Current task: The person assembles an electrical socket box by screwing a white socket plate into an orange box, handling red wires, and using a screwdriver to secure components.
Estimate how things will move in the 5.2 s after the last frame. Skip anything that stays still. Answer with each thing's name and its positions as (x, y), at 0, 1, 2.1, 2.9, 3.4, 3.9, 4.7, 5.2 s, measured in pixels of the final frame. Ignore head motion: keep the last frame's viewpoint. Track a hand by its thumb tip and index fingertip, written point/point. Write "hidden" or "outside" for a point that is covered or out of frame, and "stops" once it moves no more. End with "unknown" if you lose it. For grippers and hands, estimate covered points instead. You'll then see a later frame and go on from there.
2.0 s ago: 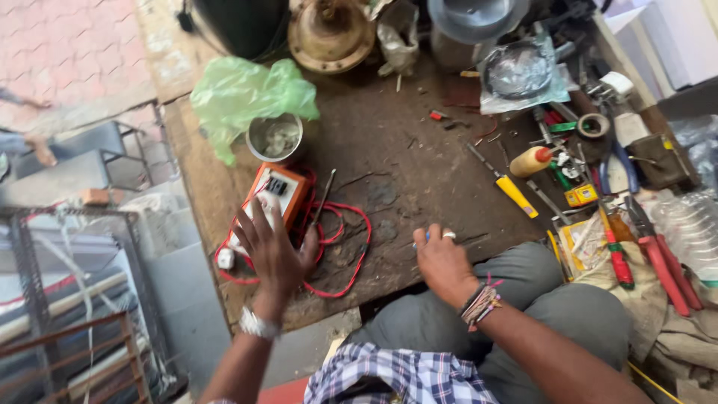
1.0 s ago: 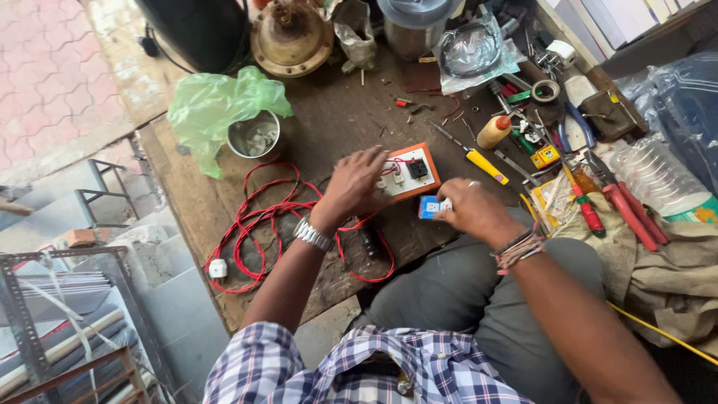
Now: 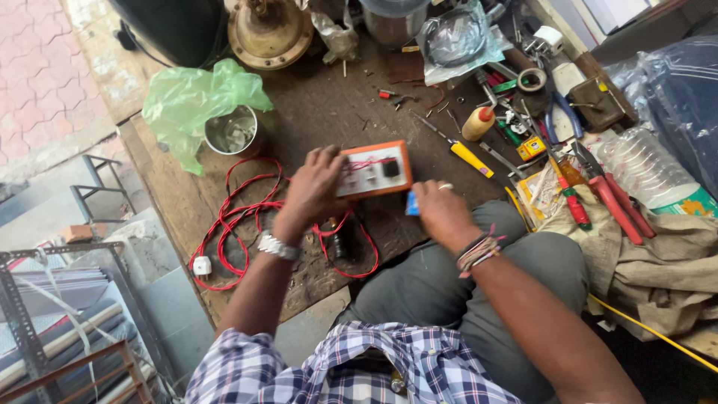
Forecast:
orange plastic box: (371, 174) (371, 179) (393, 165) (374, 171) (371, 176) (364, 180) stops
white socket plate: (371, 171) (371, 178) (390, 165) (371, 170) (379, 175) (362, 177) stops
red cable with white plug: (252, 228) (235, 224) (241, 212) stops
small blue and white carton: (414, 203) (430, 201) stops
long orange-handled screwdriver: (572, 174) (572, 174) (572, 174) (647, 127) (462, 149) (435, 161) (424, 166) (424, 166)
black socket block: (390, 168) (413, 166) (411, 159) (397, 166) (397, 172) (387, 170) stops
black-handled screwdriver: (338, 238) (319, 234) (314, 212) stops
left hand: (346, 200)/(343, 156) (316, 183)/(315, 175) (376, 194)/(365, 151) (360, 195)/(334, 141) (385, 179)/(381, 162) (300, 196)/(315, 171) (376, 345)/(404, 328) (385, 348)/(396, 340)
right hand: (422, 205)/(421, 193) (406, 199)/(393, 143) (610, 179)/(615, 175) (654, 151)/(676, 129) (477, 165)/(488, 152) (455, 203)/(456, 195) (400, 398)/(385, 377) outside

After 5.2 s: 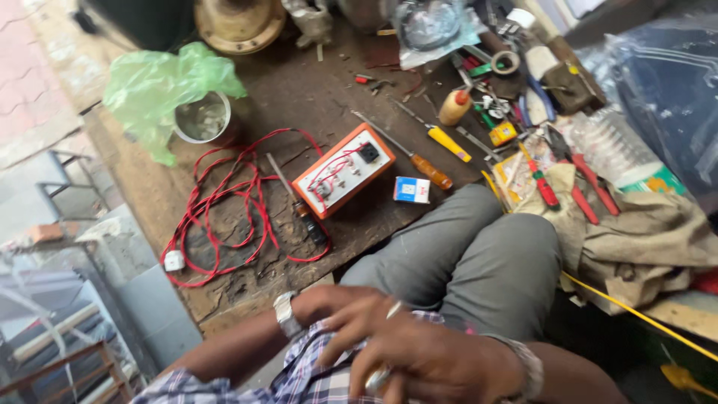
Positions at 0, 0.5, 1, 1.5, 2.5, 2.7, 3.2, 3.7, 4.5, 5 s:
white socket plate: (342, 171) (353, 171) (354, 170) (353, 170) (354, 172) (353, 170) (356, 169) (360, 171) (354, 174) (353, 173)
small yellow tester screwdriver: hidden (399, 136) (394, 141) (391, 145) (383, 142) (387, 142) (397, 140) (407, 138) (401, 143) (380, 153)
left hand: (382, 333)/(393, 325) (375, 181)/(363, 148) (370, 170)/(365, 155) (370, 163)/(367, 156) (370, 162)/(368, 156) (368, 162)/(367, 156) (370, 162)/(370, 158) (361, 167)/(361, 149) (365, 166)/(366, 157) (367, 161)/(369, 155)
right hand: outside/(373, 395) (398, 141)/(401, 126) (394, 139)/(400, 131) (390, 143)/(397, 136) (375, 136)/(398, 130) (374, 137)/(381, 130) (372, 143)/(381, 126) (414, 146)/(411, 130) (406, 147)/(404, 135) (380, 154)/(392, 149)

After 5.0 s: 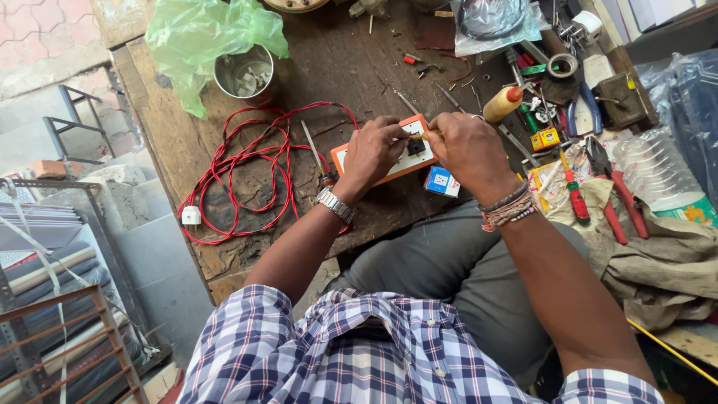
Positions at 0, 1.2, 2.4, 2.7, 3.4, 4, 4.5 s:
small yellow tester screwdriver: (425, 136) hidden (437, 128) (427, 132) (429, 133) (429, 135) (439, 139)
right hand: (425, 137)/(438, 134) (408, 132)/(416, 125) (429, 137)/(440, 123) (415, 137)/(423, 127) (419, 141)/(420, 127) (416, 143)/(415, 131) (424, 153)/(428, 129)

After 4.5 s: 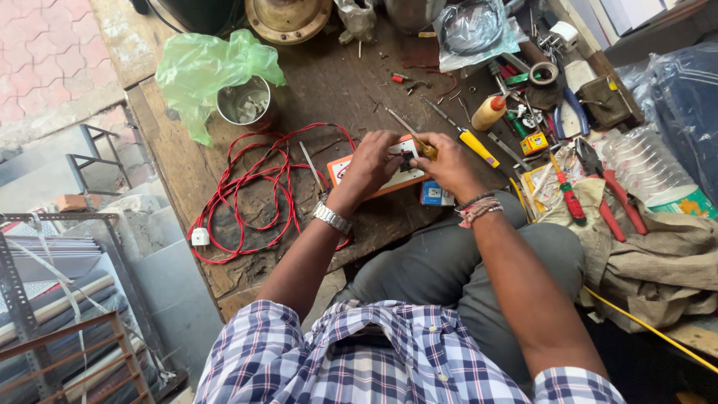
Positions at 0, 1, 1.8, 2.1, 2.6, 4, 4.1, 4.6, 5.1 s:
small yellow tester screwdriver: (426, 149) (423, 152) (423, 151) (419, 154) (407, 175) (418, 163) (429, 153) (428, 153) (418, 150)
left hand: (400, 160)/(399, 145) (386, 147)/(384, 146) (392, 152)/(392, 139) (399, 147)/(394, 143) (392, 146)/(390, 143) (387, 149)/(383, 142) (389, 137)/(385, 132) (402, 156)/(396, 151) (398, 155)/(394, 151)
right hand: (413, 164)/(415, 141) (395, 166)/(394, 142) (397, 165)/(398, 141) (395, 167)/(403, 137) (400, 162)/(405, 132) (406, 167)/(403, 145) (405, 166)/(403, 149) (405, 152)/(409, 144) (403, 157)/(407, 155)

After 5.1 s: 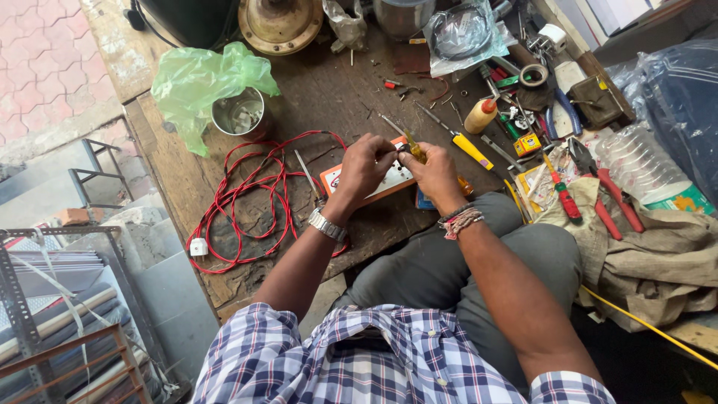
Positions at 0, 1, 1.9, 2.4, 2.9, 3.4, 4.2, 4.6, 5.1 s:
small yellow tester screwdriver: (415, 149) (415, 144) (418, 143) (438, 140) (441, 142) (437, 139) (434, 138) (432, 140) (455, 131)
black socket block: (403, 151) (401, 148) (396, 154) (412, 147) (417, 147) (413, 146) (411, 147) (413, 151) (433, 134)
left hand: (395, 155)/(391, 151) (394, 154)/(393, 143) (399, 166)/(384, 166) (359, 132)/(358, 138) (293, 144)/(293, 142) (400, 142)/(400, 127) (396, 149)/(398, 145) (403, 146)/(401, 139) (407, 162)/(405, 159)
right hand: (401, 156)/(405, 155) (399, 148)/(396, 147) (401, 148)/(396, 153) (418, 143)/(418, 149) (425, 142)/(425, 148) (420, 141)/(420, 146) (418, 142)/(415, 148) (417, 146)/(416, 154) (435, 132)/(433, 139)

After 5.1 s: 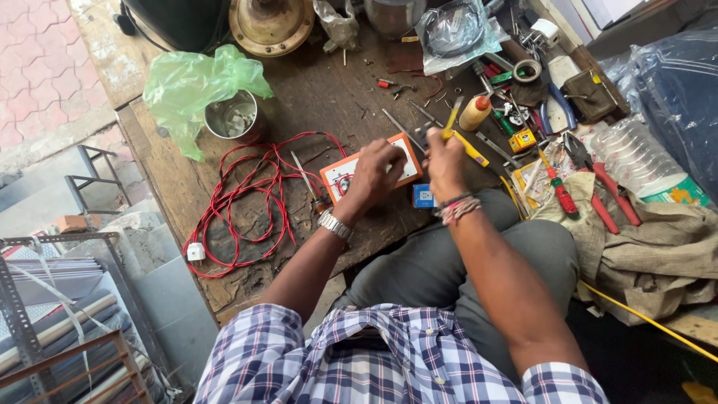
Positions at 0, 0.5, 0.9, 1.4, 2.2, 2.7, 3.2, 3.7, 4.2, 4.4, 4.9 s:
white socket plate: (370, 168) (369, 167) (369, 168) (363, 172) (368, 162) (369, 138) (370, 142) (373, 146) stops
small yellow tester screwdriver: (449, 128) (453, 127) (465, 137) (426, 157) (423, 148) (407, 142) (411, 148) stops
left hand: (402, 161)/(399, 158) (361, 147)/(358, 128) (375, 174)/(364, 146) (345, 201)/(344, 158) (381, 192)/(374, 161) (374, 121)/(372, 97) (373, 128)/(372, 110) (379, 135)/(379, 117) (379, 138)/(380, 119) (376, 135)/(377, 117) (373, 129)/(375, 114)
right hand: (430, 130)/(428, 137) (443, 133)/(452, 127) (456, 143)/(464, 134) (420, 169)/(427, 163) (399, 159)/(406, 162) (408, 153)/(410, 136) (404, 151)/(408, 138) stops

